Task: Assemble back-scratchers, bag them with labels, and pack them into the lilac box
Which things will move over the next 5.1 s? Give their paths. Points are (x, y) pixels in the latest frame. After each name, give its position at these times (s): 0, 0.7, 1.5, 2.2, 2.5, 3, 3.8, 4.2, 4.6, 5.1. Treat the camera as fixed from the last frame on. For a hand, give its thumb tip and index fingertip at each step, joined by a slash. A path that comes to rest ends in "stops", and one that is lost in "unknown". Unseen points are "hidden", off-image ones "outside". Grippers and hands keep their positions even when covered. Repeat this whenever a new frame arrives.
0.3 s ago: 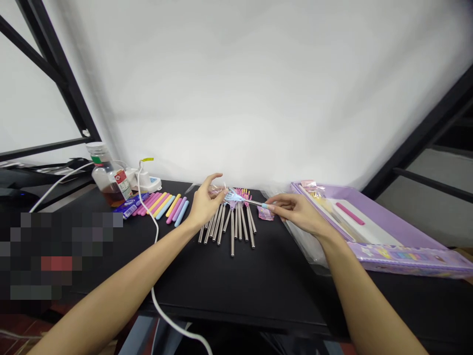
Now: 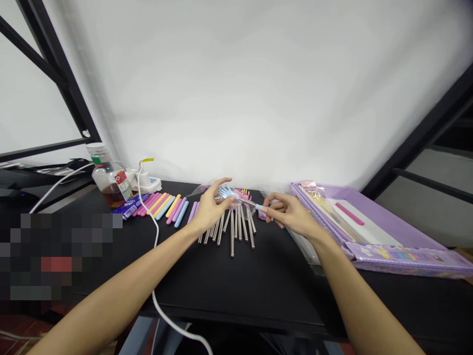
light blue back-scratcher: (247, 201) (228, 200) (228, 186) (239, 197) (238, 222) (246, 262) (248, 271) stops
clear plastic bag: (217, 191) (219, 190) (227, 183) (237, 194) (239, 223) (248, 269) (249, 274) stops
small pink label card: (263, 215) (263, 215) (263, 215) (263, 215) (263, 215) (263, 215) (263, 215) (264, 211) (263, 211) (261, 201)
left hand: (237, 196)/(232, 180) (229, 186)/(227, 184) (244, 198)/(243, 194) (242, 197)/(244, 191) (233, 192)/(227, 182) (242, 225)/(244, 204) (237, 205)/(237, 202) (236, 200)/(235, 203) (227, 204)/(236, 207) (235, 207)/(239, 203)
right hand: (259, 208)/(265, 209) (253, 232)/(253, 221) (253, 214)/(255, 209) (251, 218)/(252, 203) (257, 254)/(255, 231) (261, 216)/(259, 203) (259, 215)/(256, 205) (259, 214)/(255, 204) (258, 215)/(256, 204) (258, 207)/(260, 193)

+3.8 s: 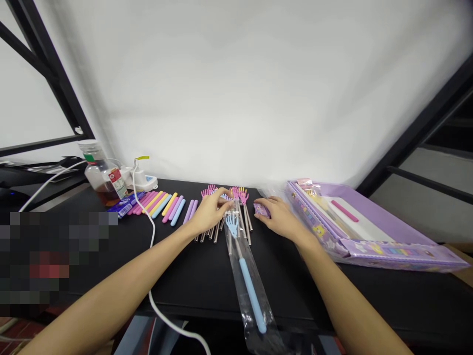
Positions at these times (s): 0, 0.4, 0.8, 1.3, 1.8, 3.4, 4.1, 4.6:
light blue back-scratcher: (245, 268) (245, 269) (245, 268) (245, 267) (246, 273) (248, 276) (249, 279) (245, 272)
clear plastic bag: (245, 271) (246, 272) (246, 271) (245, 271) (247, 275) (249, 278) (250, 281) (246, 274)
small pink label card: (261, 209) (260, 209) (260, 208) (258, 197) (242, 206) (236, 207) (236, 210) (236, 200)
left hand: (233, 202)/(233, 200) (233, 198)/(232, 201) (224, 202)/(233, 205) (232, 205)/(236, 201) (238, 195)/(240, 200) unknown
right hand: (256, 213)/(253, 203) (256, 212)/(252, 202) (255, 212)/(253, 202) (254, 205)/(256, 190) (242, 208)/(245, 199) (247, 209)/(238, 207) (244, 208)/(243, 206) (245, 202)/(247, 200)

